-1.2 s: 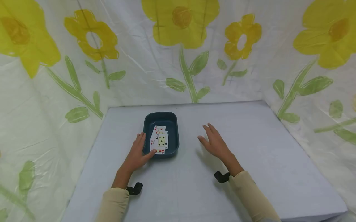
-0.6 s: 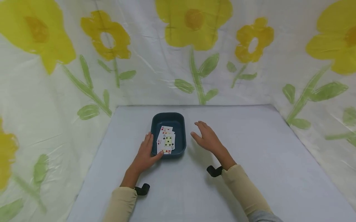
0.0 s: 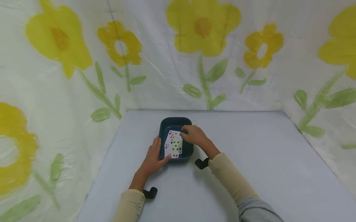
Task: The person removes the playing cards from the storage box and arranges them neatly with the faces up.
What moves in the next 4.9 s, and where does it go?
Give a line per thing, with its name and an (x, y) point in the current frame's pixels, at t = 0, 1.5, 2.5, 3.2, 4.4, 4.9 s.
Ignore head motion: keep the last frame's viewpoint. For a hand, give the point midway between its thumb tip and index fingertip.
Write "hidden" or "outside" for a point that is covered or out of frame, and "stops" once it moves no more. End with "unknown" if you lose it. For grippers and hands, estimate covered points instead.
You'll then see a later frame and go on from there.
seven of spades playing card: (176, 146) (177, 147) (176, 146) (174, 146) (180, 120) (194, 120)
right hand: (179, 132) (173, 146) (173, 141) (174, 140) (180, 115) (197, 115)

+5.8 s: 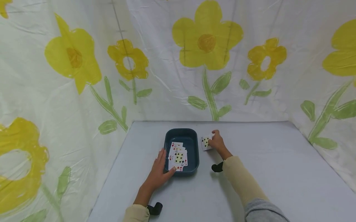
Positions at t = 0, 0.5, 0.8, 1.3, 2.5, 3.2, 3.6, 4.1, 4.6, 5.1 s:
right hand: (210, 137) (211, 140) (212, 141) (211, 142) (199, 133) (179, 140) (178, 150) (177, 156) (176, 153) (174, 150)

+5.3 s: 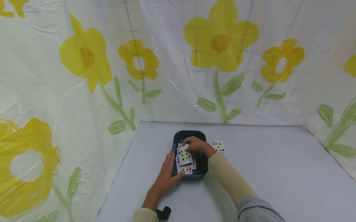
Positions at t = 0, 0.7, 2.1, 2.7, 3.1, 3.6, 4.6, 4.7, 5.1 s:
black nine playing card: (185, 155) (192, 147) (225, 145) (237, 149) stops
right hand: (183, 149) (191, 141) (226, 142) (238, 144) (238, 144) (238, 143) (236, 147) (236, 146) (234, 143)

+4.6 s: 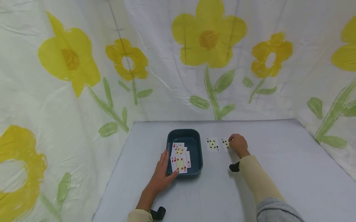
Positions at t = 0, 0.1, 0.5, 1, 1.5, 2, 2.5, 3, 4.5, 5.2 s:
six of hearts playing card: (180, 164) (180, 164) (180, 164) (180, 164) (180, 164) (180, 164) (180, 164) (180, 165) (181, 157) (179, 152)
right hand: (229, 143) (229, 143) (228, 140) (214, 130) (190, 131) (178, 139) (175, 149) (175, 158) (175, 153) (175, 148)

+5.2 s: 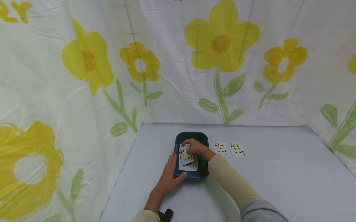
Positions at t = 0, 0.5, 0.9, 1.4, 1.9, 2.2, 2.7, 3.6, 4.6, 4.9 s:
six of hearts playing card: (186, 154) (187, 148) (193, 145) (208, 141) (225, 142) (235, 145) (247, 147) (255, 149) stops
right hand: (183, 150) (187, 146) (193, 144) (208, 140) (226, 141) (236, 145) (248, 147) (258, 148) stops

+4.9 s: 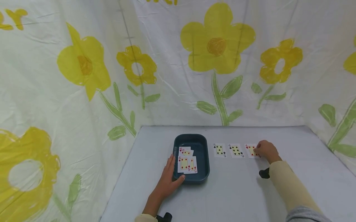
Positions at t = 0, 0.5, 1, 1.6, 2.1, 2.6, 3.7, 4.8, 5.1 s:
right hand: (256, 151) (249, 145) (231, 141) (209, 136) (195, 136) (184, 142) (181, 157) (185, 160) (184, 157)

